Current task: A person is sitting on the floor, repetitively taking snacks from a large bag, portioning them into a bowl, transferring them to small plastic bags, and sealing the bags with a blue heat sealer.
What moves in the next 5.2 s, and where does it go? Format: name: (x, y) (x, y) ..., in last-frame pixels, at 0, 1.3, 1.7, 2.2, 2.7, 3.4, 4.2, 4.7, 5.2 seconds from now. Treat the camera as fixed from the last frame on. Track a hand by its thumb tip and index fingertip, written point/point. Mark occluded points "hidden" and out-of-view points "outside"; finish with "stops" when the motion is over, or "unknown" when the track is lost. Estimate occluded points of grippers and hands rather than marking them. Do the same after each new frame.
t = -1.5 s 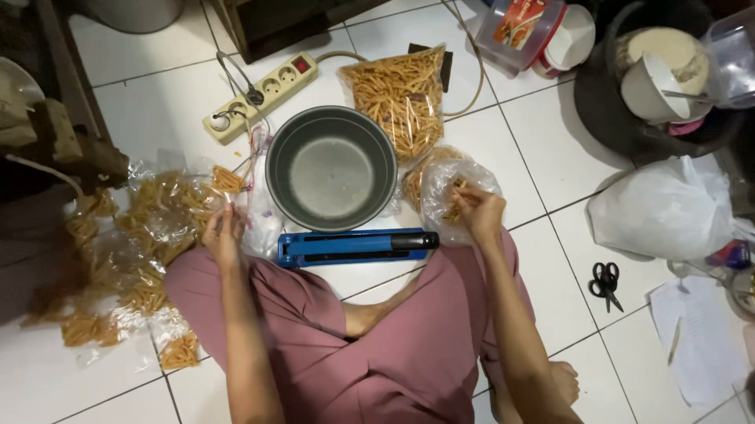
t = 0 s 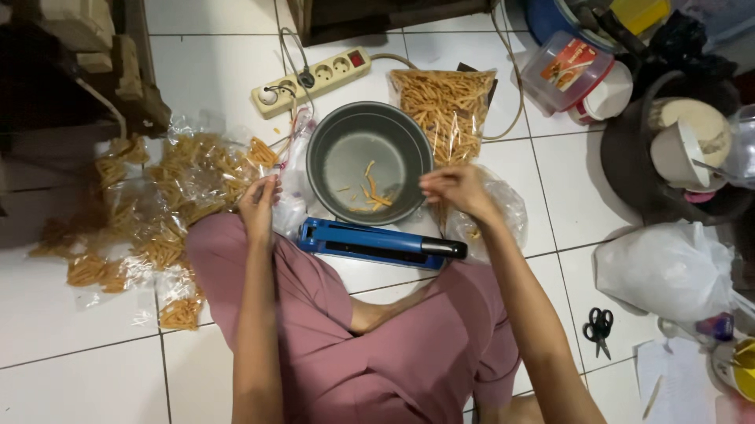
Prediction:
right hand: (422, 186)/(422, 176) (477, 220)/(482, 214) (475, 209)/(478, 198) (428, 185)/(425, 175) (461, 235)/(462, 232) (470, 226)/(473, 219) (416, 191)/(412, 179) (463, 231)/(465, 227) (470, 223)/(474, 220)

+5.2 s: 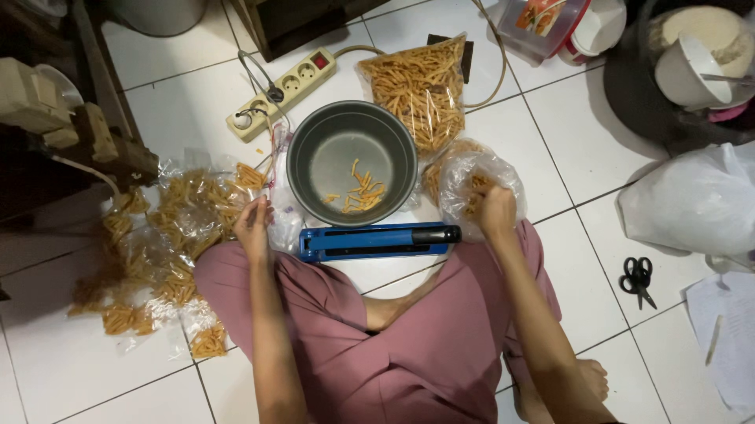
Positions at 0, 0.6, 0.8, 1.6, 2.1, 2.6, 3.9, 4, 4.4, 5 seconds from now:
small clear plastic bag: (264, 201) (264, 203) (269, 207) (348, 252) (357, 255) (344, 260) (374, 264) (377, 260) (375, 260) (381, 280)
left hand: (264, 197)/(263, 197) (263, 199)/(262, 197) (261, 200)/(259, 197) (326, 255)/(326, 247) (350, 268)/(345, 246) (373, 271)/(365, 274) (371, 269)/(373, 269) (367, 269)/(367, 271) (367, 266)/(368, 275) (377, 287)/(378, 260)
right hand: (469, 202)/(473, 198) (489, 197)/(495, 188) (436, 188)/(435, 176) (397, 234)/(405, 177) (404, 235)/(420, 183) (361, 285)/(367, 253) (379, 254)/(393, 258) (394, 251)/(396, 261) (387, 248)/(393, 249) (382, 283)/(374, 243)

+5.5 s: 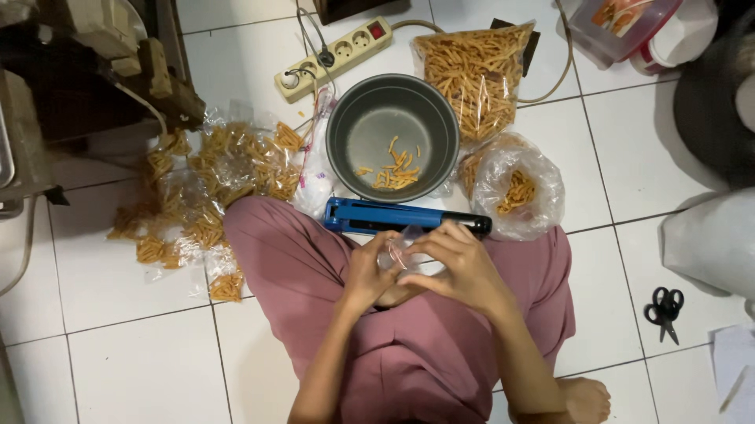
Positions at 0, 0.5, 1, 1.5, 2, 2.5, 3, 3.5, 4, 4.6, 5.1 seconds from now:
small clear plastic bag: (403, 249) (402, 251) (389, 250) (368, 239) (353, 220) (382, 158) (393, 157) (379, 159) (373, 160) (386, 161) (363, 163)
portion of orange snack sticks: (396, 174) (396, 174) (396, 174) (396, 174) (400, 179) (424, 136) (405, 148) (408, 163) (407, 180) (394, 157) (402, 179)
left hand: (404, 266)/(402, 236) (400, 263)/(401, 232) (398, 264)/(390, 222) (386, 241)/(370, 216) (377, 219)/(352, 195) (395, 169)/(384, 136) (406, 165)/(393, 129) (394, 159)/(375, 131) (389, 163)/(373, 132) (405, 170)/(396, 133) (380, 164)/(363, 134)
right hand: (403, 277)/(408, 253) (404, 265)/(406, 261) (400, 261)/(390, 249) (405, 214)/(411, 215) (398, 169)/(400, 166) (433, 122)/(432, 117) (409, 143)/(413, 128) (416, 127)/(414, 124) (408, 156)/(405, 150) (399, 150)/(398, 148) (409, 174)/(413, 167)

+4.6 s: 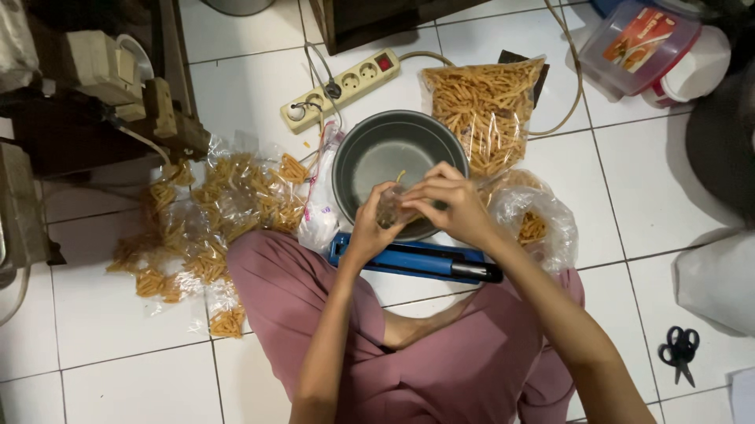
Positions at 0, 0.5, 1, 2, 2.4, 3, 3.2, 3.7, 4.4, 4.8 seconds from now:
small clear plastic bag: (390, 208) (366, 208) (384, 205) (392, 214) (389, 214) (365, 206) (363, 206) (378, 207) (388, 210) (392, 213)
portion of orange snack sticks: (399, 207) (406, 216) (420, 179) (396, 211) (394, 214) (398, 215) (397, 214) (417, 185) (405, 188) (405, 201)
left hand: (410, 217)/(401, 181) (384, 209)/(367, 179) (396, 216)/(383, 180) (410, 224)/(406, 187) (413, 229)/(408, 195) (387, 209)/(376, 188) (387, 207)/(377, 187) (387, 212)/(388, 199) (410, 217)/(400, 203) (400, 219)/(398, 206)
right hand: (405, 202)/(403, 201) (414, 212)/(417, 204) (424, 184)/(420, 173) (421, 222)/(415, 224) (408, 219)/(421, 220) (398, 228)/(386, 199) (397, 221)/(399, 212) (414, 192)/(415, 180) (412, 201)/(408, 186) (420, 194)/(423, 195)

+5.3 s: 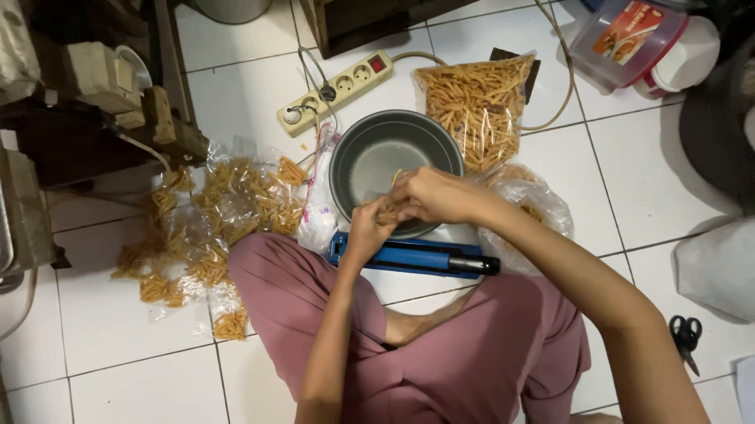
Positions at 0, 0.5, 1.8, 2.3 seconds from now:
small clear plastic bag: (390, 212) (365, 205) (391, 211) (372, 205)
portion of orange snack sticks: (388, 213) (364, 205) (388, 212) (370, 207)
left hand: (404, 219)/(393, 209) (383, 207)/(373, 186) (400, 217)/(392, 213) (391, 209)/(381, 198)
right hand: (395, 222)/(399, 213) (416, 213)/(409, 193) (406, 204)/(403, 192) (416, 161)/(414, 154)

